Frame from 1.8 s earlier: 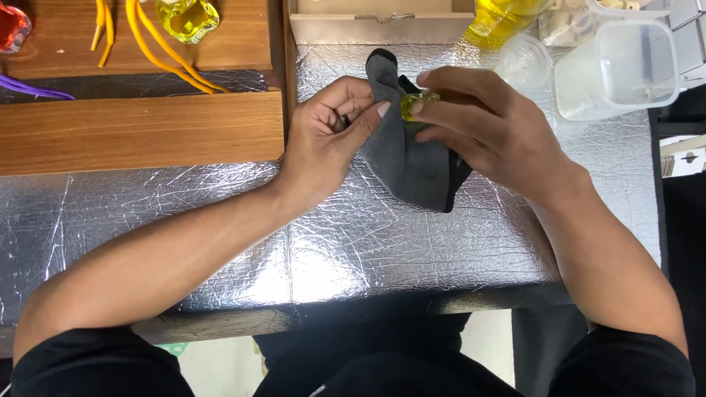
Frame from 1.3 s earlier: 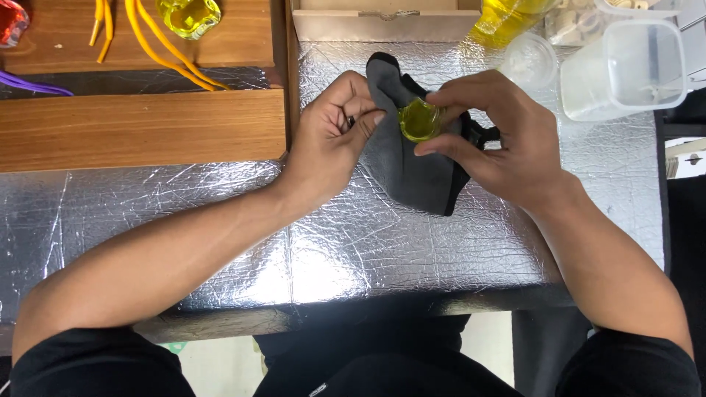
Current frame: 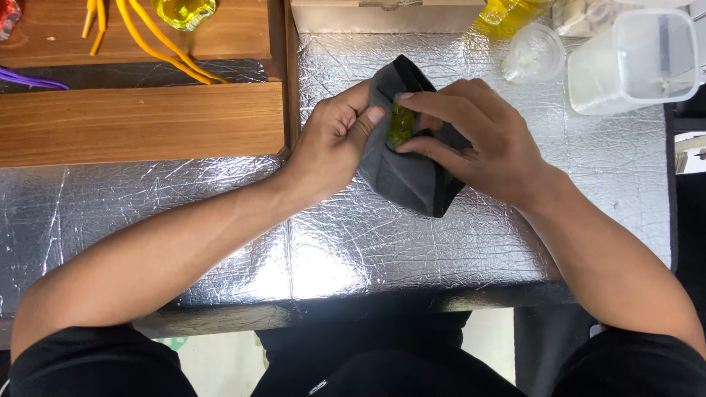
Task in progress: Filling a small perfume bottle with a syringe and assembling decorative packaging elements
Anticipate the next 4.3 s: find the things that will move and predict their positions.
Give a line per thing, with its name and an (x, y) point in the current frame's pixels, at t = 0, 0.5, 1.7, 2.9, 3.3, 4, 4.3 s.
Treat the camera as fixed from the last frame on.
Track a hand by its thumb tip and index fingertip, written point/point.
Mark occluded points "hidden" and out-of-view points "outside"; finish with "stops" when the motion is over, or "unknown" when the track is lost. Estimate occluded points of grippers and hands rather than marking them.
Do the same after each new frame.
small yellow perfume bottle: (402, 125) (408, 122) (413, 138) (433, 123) (421, 110) (427, 138) (439, 119)
grey cloth with black trim: (410, 157) (412, 151) (417, 166) (421, 163) (418, 162) (420, 168) (419, 170)
left hand: (385, 111)/(409, 102) (394, 112)/(396, 102) (404, 123)/(405, 127) (408, 133)/(422, 97) (406, 129)/(425, 100) (413, 148)/(427, 109) (412, 125)/(407, 130)
right hand: (403, 146)/(406, 102) (437, 112)/(413, 88) (415, 116)/(426, 115) (437, 89)/(456, 101) (429, 106)/(424, 87) (426, 108)/(441, 101) (425, 110)/(422, 103)

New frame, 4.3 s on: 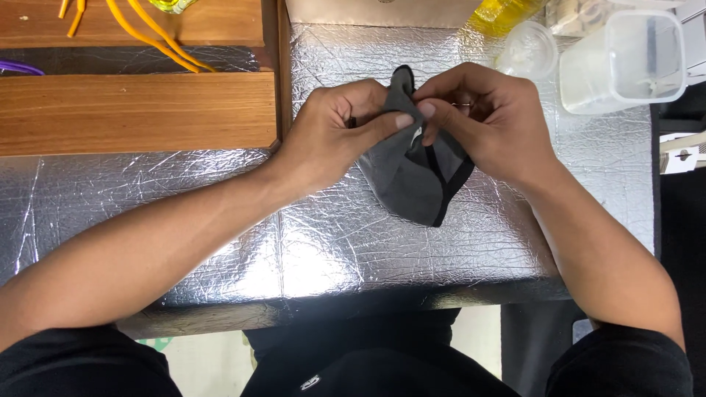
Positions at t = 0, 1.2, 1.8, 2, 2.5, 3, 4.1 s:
small yellow perfume bottle: (434, 114) (478, 45) (439, 36) (439, 33) (446, 32) stops
grey cloth with black trim: (414, 165) (442, 163) (386, 195) (386, 196) (396, 197) (329, 239) outside
left hand: (408, 120)/(402, 124) (416, 183)/(444, 152) (428, 219)/(412, 194) (425, 217)/(425, 184) (422, 226)/(440, 174) (342, 264)/(376, 233) (300, 252)/(252, 220)
right hand: (420, 105)/(417, 98) (496, 35)/(498, 31) (452, 23)/(452, 25) (457, 25)/(453, 10) outside/(582, 30) outside outside

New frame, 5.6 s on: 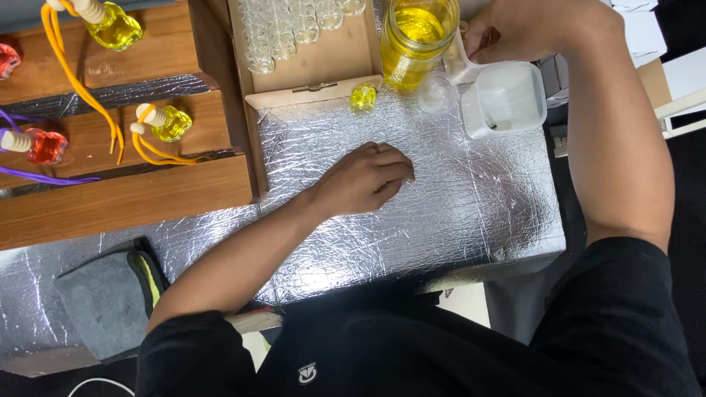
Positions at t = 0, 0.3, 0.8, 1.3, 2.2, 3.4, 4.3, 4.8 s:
ribbed wooden bottle cap: hidden hidden (430, 89) (384, 125) (376, 140) (378, 127) (375, 127) (373, 122)
left hand: (406, 180)/(414, 180) (405, 180)/(415, 179) (365, 133)/(374, 123) (374, 135)/(375, 117) (375, 129)/(368, 123) (371, 129)/(375, 124) (376, 130)/(378, 116) (377, 132)/(378, 114)
right hand: (478, 59)/(476, 70) (493, 29)/(485, 38) (439, 92)/(432, 75) (388, 135)/(388, 113) (382, 142)/(374, 128) (383, 134)/(383, 118) (382, 130)/(379, 121) (477, 52)/(468, 58)

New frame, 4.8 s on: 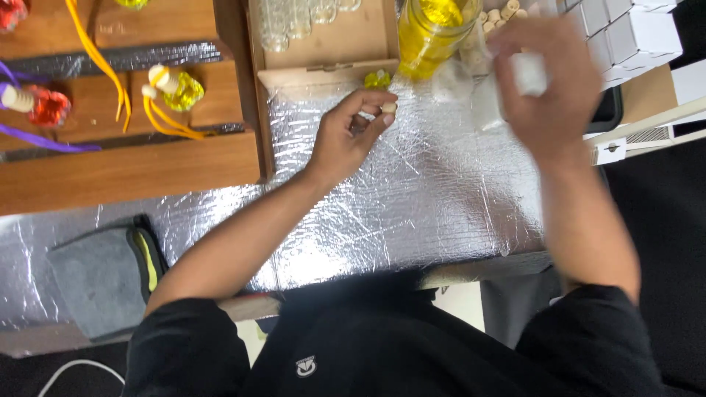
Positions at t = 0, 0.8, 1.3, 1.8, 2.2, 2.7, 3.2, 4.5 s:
ribbed wooden bottle cap: (388, 108) (388, 105) (387, 109) (386, 110) (388, 114) (374, 99) (381, 101) (387, 110)
orange cord: hidden hidden hidden hidden (447, 136) (390, 184) (388, 178) (382, 192)
left hand: (391, 119)/(393, 100) (390, 117)/(396, 100) (386, 117)/(395, 100) (386, 116)/(393, 101) (390, 119)/(393, 108) (370, 102)/(378, 86) (372, 101)/(385, 88) (393, 121)/(391, 101)
right hand: (504, 38)/(495, 43) outside unknown

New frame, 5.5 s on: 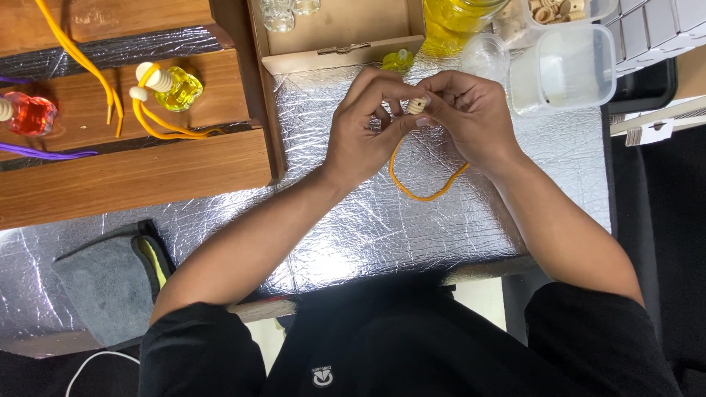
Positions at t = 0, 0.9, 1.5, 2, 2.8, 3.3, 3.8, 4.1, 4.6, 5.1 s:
ribbed wooden bottle cap: (417, 105) (419, 106) (419, 107) (417, 103) (417, 80) (416, 86) (412, 97) (414, 94) (421, 88) (425, 83)
orange cord: (413, 195) (413, 198) (414, 196) (414, 199) (415, 190) (415, 189) (420, 196) (422, 194) (422, 189) (427, 186)
left hand: (426, 117)/(420, 94) (428, 119)/(420, 94) (428, 120)/(421, 97) (426, 116)/(419, 92) (404, 92)/(406, 73) (404, 90)/(405, 87) (385, 93)/(389, 91) (390, 78)/(391, 70) (405, 94)/(410, 76) (408, 95)/(416, 73)
right hand: (421, 99)/(416, 91) (426, 100)/(418, 92) (423, 100)/(418, 87) (422, 108)/(414, 99) (428, 87)/(437, 73) (428, 86)/(436, 77) (410, 106)/(415, 92) (414, 103)/(418, 84) (424, 95)/(425, 72) (431, 92)/(433, 68)

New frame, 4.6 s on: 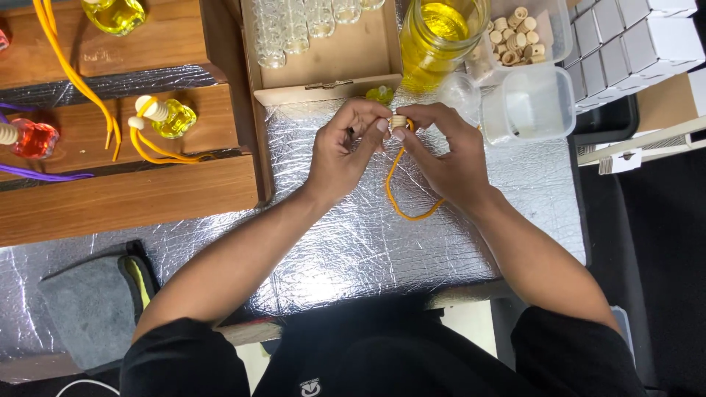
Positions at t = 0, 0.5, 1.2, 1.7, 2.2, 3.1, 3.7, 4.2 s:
ribbed wooden bottle cap: (398, 121) (402, 118) (408, 114) (406, 118) (421, 109) (397, 136) (453, 85) (418, 113)
orange cord: (402, 214) (406, 211) (408, 193) (408, 195) (416, 178) (411, 179) (425, 164) (398, 179)
left hand: (385, 127)/(388, 111) (386, 128)/(393, 109) (375, 126)/(394, 104) (386, 127)/(396, 107) (394, 145)/(402, 104) (374, 129)/(386, 129) (413, 194)/(402, 196) (376, 134)/(366, 153)
right hand: (402, 128)/(401, 108) (407, 125)/(408, 105) (408, 122)/(412, 100) (407, 125)/(410, 103) (421, 115)/(426, 95) (397, 147)/(403, 123) (449, 97)/(461, 80) (420, 122)/(423, 102)

